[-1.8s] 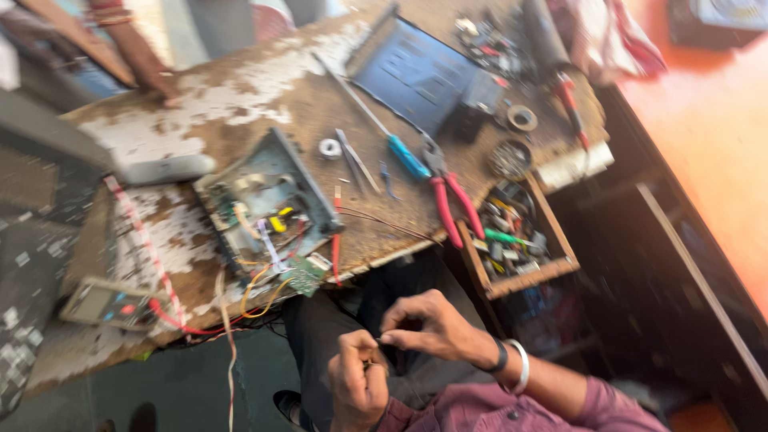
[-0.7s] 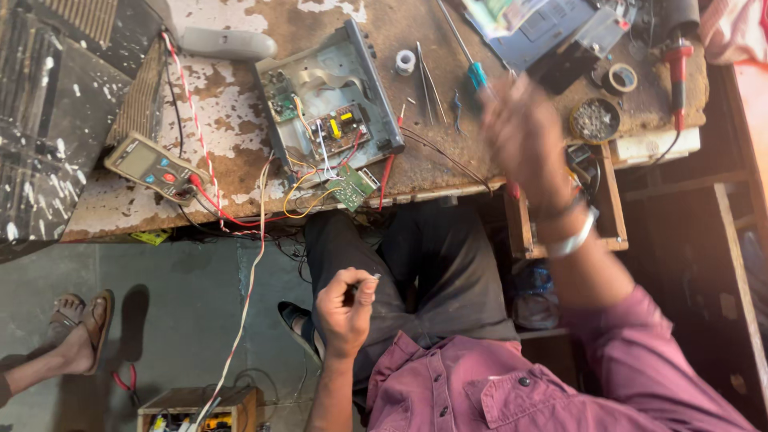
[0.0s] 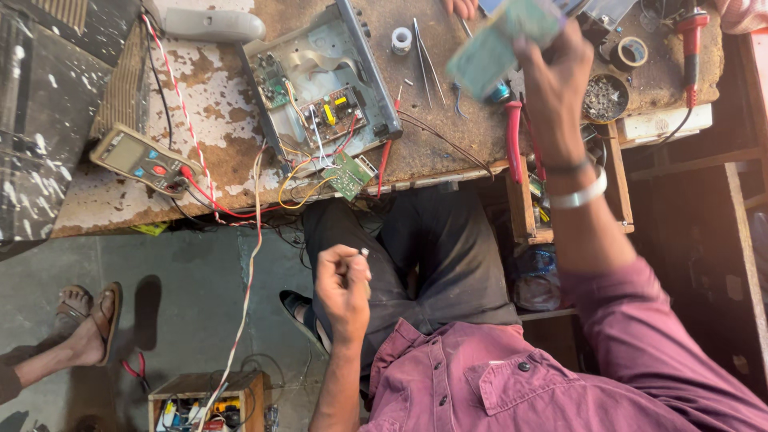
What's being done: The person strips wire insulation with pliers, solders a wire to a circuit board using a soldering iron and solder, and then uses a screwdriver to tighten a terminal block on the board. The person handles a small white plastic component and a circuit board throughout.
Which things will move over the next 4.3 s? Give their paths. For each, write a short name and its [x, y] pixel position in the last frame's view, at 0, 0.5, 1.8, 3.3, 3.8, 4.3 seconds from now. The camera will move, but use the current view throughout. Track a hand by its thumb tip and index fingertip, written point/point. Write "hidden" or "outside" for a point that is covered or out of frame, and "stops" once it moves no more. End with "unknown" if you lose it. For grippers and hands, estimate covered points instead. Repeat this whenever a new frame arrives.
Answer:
folded banknotes: [502, 48] [433, 246] [407, 212] [536, 130] [581, 86] [616, 52]
left hand: [362, 259]/[359, 255] [425, 231]/[417, 222] [407, 230]/[404, 216] [338, 232]/[348, 237] [365, 238]/[373, 243] [360, 237]/[367, 242]
right hand: [518, 42]/[518, 28] [437, 210]/[433, 198] [421, 215]/[426, 210] [562, 131]/[554, 135] unknown

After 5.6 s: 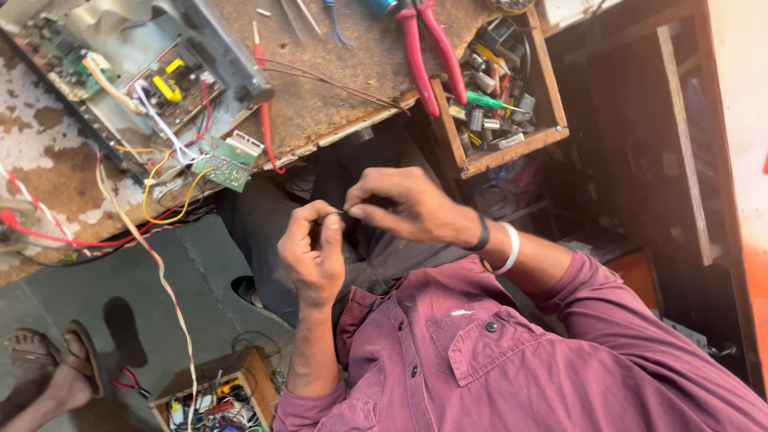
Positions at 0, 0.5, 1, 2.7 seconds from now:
small white plastic component with wires: [322, 228] [303, 221] hidden hidden
left hand: [331, 215]/[330, 213] [315, 215]/[314, 213] [334, 197]/[334, 196] [342, 194]/[341, 186]
right hand: [359, 210]/[356, 203] outside [723, 106]/[744, 89] [367, 221]/[377, 205]

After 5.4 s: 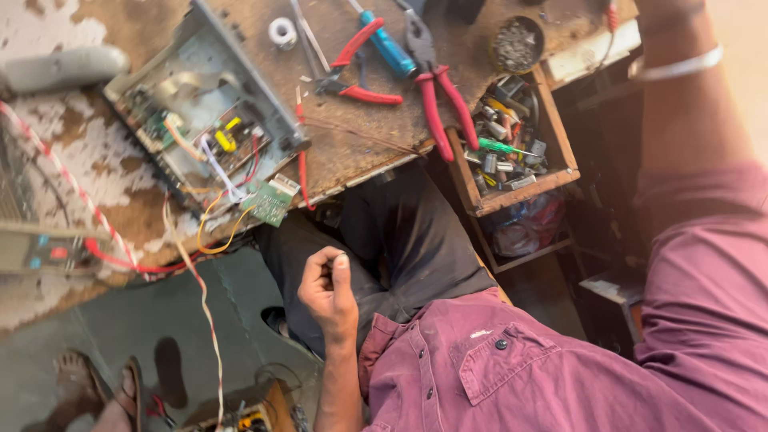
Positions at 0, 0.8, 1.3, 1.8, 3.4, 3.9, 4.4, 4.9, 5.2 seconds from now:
small red-handled wire cutters: [346, 77] hidden hidden hidden hidden hidden hidden [370, 247] [378, 244]
small white plastic component with wires: [329, 271] hidden hidden hidden [344, 295] [345, 267] [311, 269] [327, 268] [334, 267]
wooden cabinet drawer: hidden hidden [722, 297] [701, 258] hidden hidden hidden hidden hidden
left hand: [340, 256]/[341, 255] [401, 206]/[396, 206] [393, 215]/[388, 215] [379, 233]/[379, 233] [354, 281]/[358, 279] [352, 258]/[357, 258] [319, 257]/[324, 255] [338, 249]/[337, 249] [346, 248]/[343, 251]

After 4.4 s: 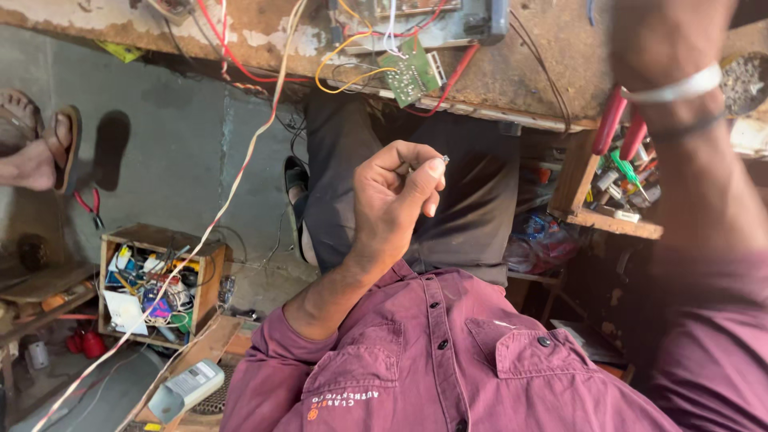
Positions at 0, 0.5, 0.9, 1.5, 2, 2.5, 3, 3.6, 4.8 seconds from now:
small red-handled wire cutters: hidden [490, 187] [501, 189] [492, 191] [609, 28] [682, 11] stops
round yellow flux tin: [744, 84] [744, 84] [744, 84] [744, 84] [744, 84] [744, 84] [744, 84] [652, 109] [581, 136]
small white plastic component with wires: [415, 170] [444, 181] [450, 185] [442, 179] [441, 166] [458, 182] [462, 192] [491, 165] [531, 128]
left hand: [436, 164]/[438, 165] [472, 171]/[465, 170] [479, 175]/[470, 176] [473, 166]/[471, 166] [466, 162]/[465, 168] [477, 184]/[472, 191] [486, 195]/[477, 197] [520, 160]/[515, 154] [555, 113]/[550, 111]

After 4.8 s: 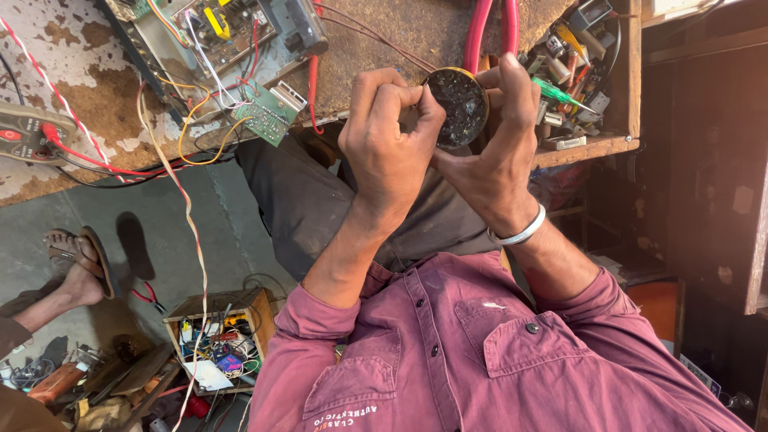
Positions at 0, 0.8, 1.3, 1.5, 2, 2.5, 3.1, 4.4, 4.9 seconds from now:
round yellow flux tin: [455, 108] [459, 115] [465, 124] [470, 125] [461, 122] [455, 125] outside outside outside
small white plastic component with wires: [408, 116] [404, 122] [407, 124] [395, 118] [392, 122] [402, 125] [394, 141] [361, 151] [341, 151]
left hand: [429, 88]/[415, 93] [432, 101]/[413, 97] [440, 109]/[428, 104] [436, 109]/[430, 105] [428, 104]/[412, 100] [431, 102]/[413, 98] [390, 99]/[388, 102] [395, 128]/[389, 128] [368, 128]/[361, 130]
right hand: [417, 128]/[516, 61] [415, 140]/[506, 89] [421, 144]/[513, 108] [420, 154]/[526, 108] [422, 144]/[497, 118] [424, 147]/[484, 125] [547, 31]/outside unknown

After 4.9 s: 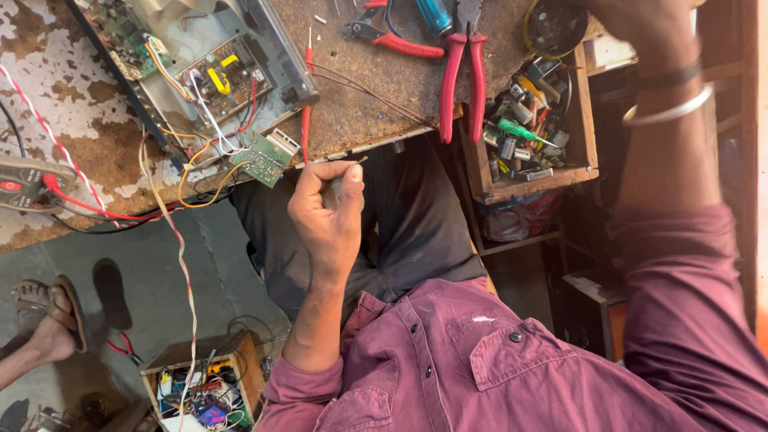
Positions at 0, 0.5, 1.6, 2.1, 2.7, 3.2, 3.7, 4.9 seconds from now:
round yellow flux tin: [556, 25] [556, 25] hidden [528, 23] [537, 38] [567, 2] stops
red-handled soldering iron: [671, 9] [671, 9] [671, 9] hidden hidden hidden outside [736, 15]
small white plastic component with wires: [335, 192] [323, 202] [319, 206] [309, 208] [280, 230] [280, 218] [288, 223] [259, 222]
left hand: [358, 171]/[352, 173] [346, 180]/[340, 181] [339, 187]/[334, 188] [332, 187]/[329, 187] [289, 209]/[278, 202] [298, 220]/[266, 197] [310, 232]/[275, 197] [281, 228]/[243, 199]

